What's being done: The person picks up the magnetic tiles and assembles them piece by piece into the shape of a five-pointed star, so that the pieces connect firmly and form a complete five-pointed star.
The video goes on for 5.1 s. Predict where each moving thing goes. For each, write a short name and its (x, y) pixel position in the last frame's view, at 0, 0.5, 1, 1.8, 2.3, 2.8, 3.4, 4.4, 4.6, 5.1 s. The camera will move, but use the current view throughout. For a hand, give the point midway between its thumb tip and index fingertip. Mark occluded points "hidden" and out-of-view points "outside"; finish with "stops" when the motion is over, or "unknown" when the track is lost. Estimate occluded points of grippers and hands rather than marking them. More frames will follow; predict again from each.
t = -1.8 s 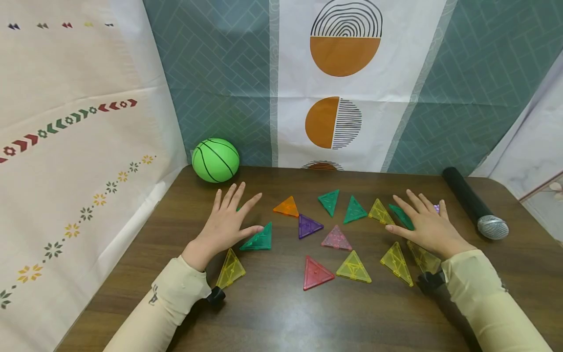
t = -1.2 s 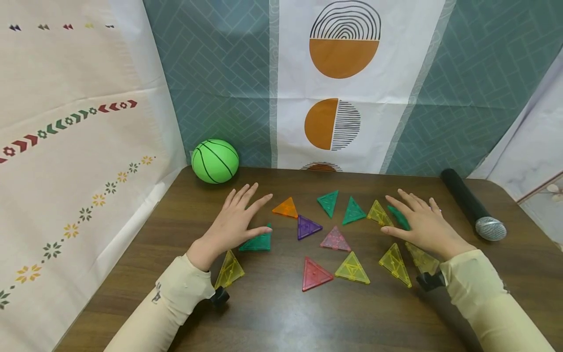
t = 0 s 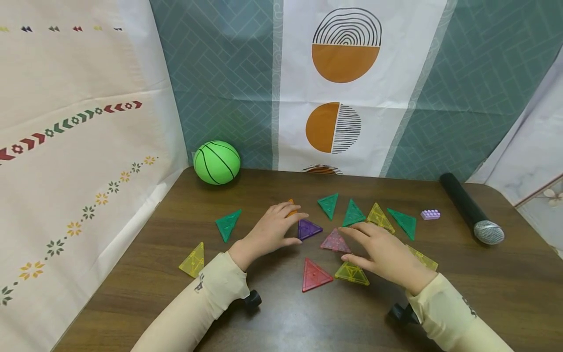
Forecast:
purple triangle tile: (308, 230) (308, 230) (309, 230) (309, 237) (303, 244) (300, 254) (304, 260) stops
left hand: (302, 229) (306, 230) (306, 232) (303, 244) (297, 253) (295, 263) (298, 269) (306, 270) stops
right hand: (339, 243) (322, 262) (310, 277) (312, 276) (312, 276) (315, 273) (315, 272) (339, 269) (342, 271) (341, 274)

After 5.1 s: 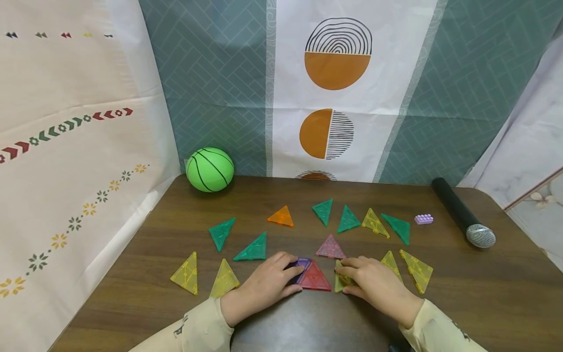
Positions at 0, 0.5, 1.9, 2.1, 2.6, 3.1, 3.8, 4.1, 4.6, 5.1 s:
yellow equilateral triangle tile: (342, 277) (334, 275) (331, 270) (332, 270) (335, 271) stops
orange triangle tile: (281, 217) (281, 217) (281, 217) (281, 217) (281, 217) (285, 217) (286, 218) (288, 221) (293, 229) (299, 238)
left hand: (302, 279) (302, 280) (303, 279) (303, 279) (296, 260) (287, 233) (287, 231) (290, 234) (293, 240) (299, 251)
right hand: (337, 281) (332, 278) (319, 270) stops

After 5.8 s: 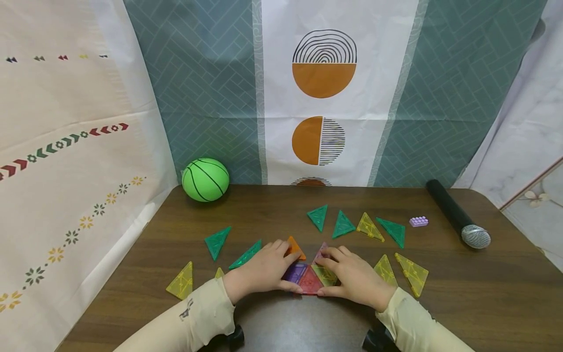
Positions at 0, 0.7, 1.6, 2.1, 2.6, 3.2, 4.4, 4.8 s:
yellow right triangle tile: (384, 269) (384, 269) (384, 269) (384, 269) (384, 269) (384, 275) (384, 277) (383, 280)
yellow right triangle tile: (413, 274) (413, 274) (413, 274) (413, 274) (413, 274) (412, 274) (405, 278) (397, 279)
left hand: (300, 273) (300, 275) (308, 258) (334, 248) (366, 257) (380, 277) (383, 293) (380, 295)
right hand: (314, 276) (313, 274) (321, 263) (346, 250) (378, 256) (403, 272) (399, 286) (391, 289)

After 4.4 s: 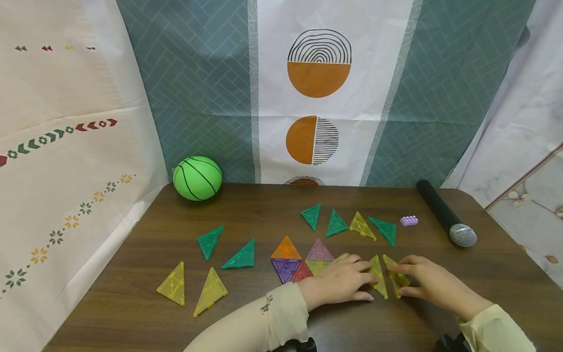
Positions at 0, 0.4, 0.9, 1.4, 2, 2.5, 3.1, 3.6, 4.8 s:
left hand: (375, 291) (373, 293) (372, 290) (363, 250) (366, 232) (366, 239) (367, 243) (368, 248) (344, 229)
right hand: (391, 284) (383, 287) (382, 280) (383, 247) (380, 228) (381, 230) (378, 232) (377, 233) (369, 221)

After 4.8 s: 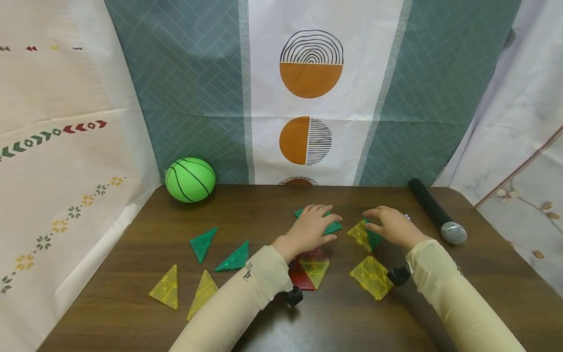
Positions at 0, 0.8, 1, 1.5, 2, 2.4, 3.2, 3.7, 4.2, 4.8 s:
green triangle tile: (300, 212) (300, 212) (307, 216) stops
left hand: (337, 229) (307, 221) (306, 220) (307, 221) (308, 223) (312, 227) (310, 223) (300, 214) (279, 217) (240, 230)
right hand: (362, 221) (335, 215) (330, 218) (322, 227) (321, 227) (319, 227) (319, 224) (310, 215) (289, 219) (261, 238)

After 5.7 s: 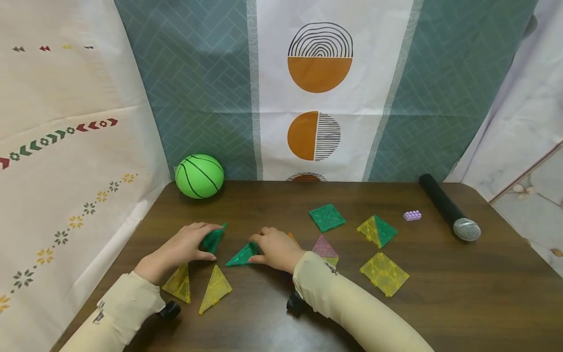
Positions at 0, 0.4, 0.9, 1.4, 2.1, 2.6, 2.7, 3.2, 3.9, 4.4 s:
green triangle tile: (212, 240) (213, 240) (220, 241) (229, 242) (240, 241) stops
left hand: (216, 243) (216, 244) (222, 244) (232, 244) (242, 246) (242, 245) (240, 244) (224, 247) (197, 273) (191, 283)
right hand: (246, 252) (245, 254) (249, 253) (254, 247) (255, 244) (254, 241) (254, 239) (246, 245) (221, 284) (222, 296)

